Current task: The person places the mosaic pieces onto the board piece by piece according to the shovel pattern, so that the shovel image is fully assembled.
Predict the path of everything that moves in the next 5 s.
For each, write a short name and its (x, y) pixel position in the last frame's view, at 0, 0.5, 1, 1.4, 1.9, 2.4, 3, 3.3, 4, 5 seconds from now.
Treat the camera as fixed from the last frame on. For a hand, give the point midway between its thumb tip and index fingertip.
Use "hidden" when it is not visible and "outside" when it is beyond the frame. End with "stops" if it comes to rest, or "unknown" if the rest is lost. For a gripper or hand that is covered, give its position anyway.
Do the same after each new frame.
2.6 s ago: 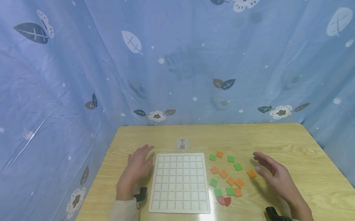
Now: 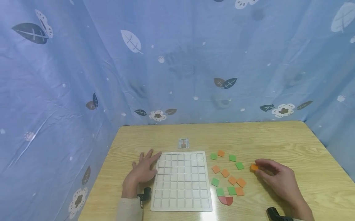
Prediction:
orange square tile: (254, 167) (246, 157) (225, 152) (211, 147) (196, 148) (185, 156) (182, 162) stops
right hand: (257, 167) (250, 157) (229, 152) (214, 148) (198, 148) (187, 156) (182, 162) (182, 162) (183, 162) (229, 175)

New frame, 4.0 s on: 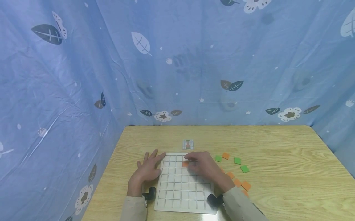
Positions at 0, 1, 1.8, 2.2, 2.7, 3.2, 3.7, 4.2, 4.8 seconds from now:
orange square tile: (246, 186) (246, 186) (246, 186) (250, 188) (250, 188) (250, 187) (247, 178) (236, 169) (223, 163)
right hand: (188, 163) (234, 177) (247, 188) (251, 190) (252, 190) (252, 188) (249, 178) (239, 171) (225, 164)

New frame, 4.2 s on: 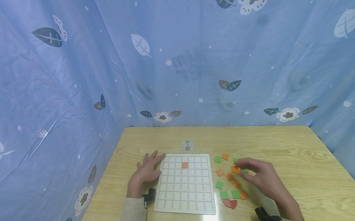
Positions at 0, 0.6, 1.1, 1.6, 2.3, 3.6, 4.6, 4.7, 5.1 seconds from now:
orange square tile: (235, 169) (222, 163) (210, 161) (198, 159) (185, 166) (185, 172) stops
right hand: (238, 171) (224, 164) (213, 161) (201, 159) (188, 167) (185, 172) (185, 171) (186, 171) (198, 172)

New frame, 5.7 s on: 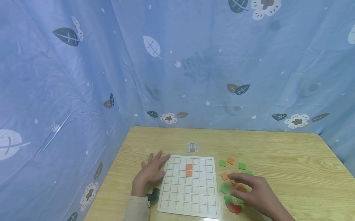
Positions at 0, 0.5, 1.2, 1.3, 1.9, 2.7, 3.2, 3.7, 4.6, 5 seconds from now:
orange square tile: (249, 200) (249, 200) (249, 200) (249, 200) (249, 200) (251, 198) (240, 187) (226, 176) (205, 169) (197, 171)
right hand: (230, 186) (248, 198) (251, 202) (251, 202) (250, 202) (252, 200) (242, 188) (229, 177) (209, 171) (201, 172)

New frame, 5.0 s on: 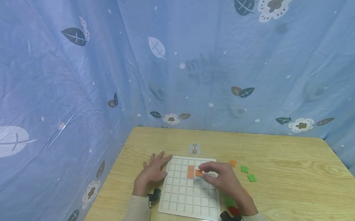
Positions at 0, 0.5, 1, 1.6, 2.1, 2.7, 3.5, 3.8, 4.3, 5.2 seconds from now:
orange square tile: (199, 173) (193, 179) (191, 182) stops
right hand: (203, 174) (195, 180) (194, 182) (192, 184) (190, 181) (193, 181) (222, 180) (237, 174) (253, 170) (253, 179)

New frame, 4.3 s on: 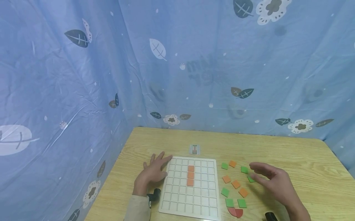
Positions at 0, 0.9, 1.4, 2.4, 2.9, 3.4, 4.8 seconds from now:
green square tile: (251, 179) (252, 179) (252, 179) (245, 171) (232, 166) (218, 159) (188, 158)
right hand: (252, 171) (253, 179) (253, 180) (247, 171) (235, 166) (221, 159) (189, 157)

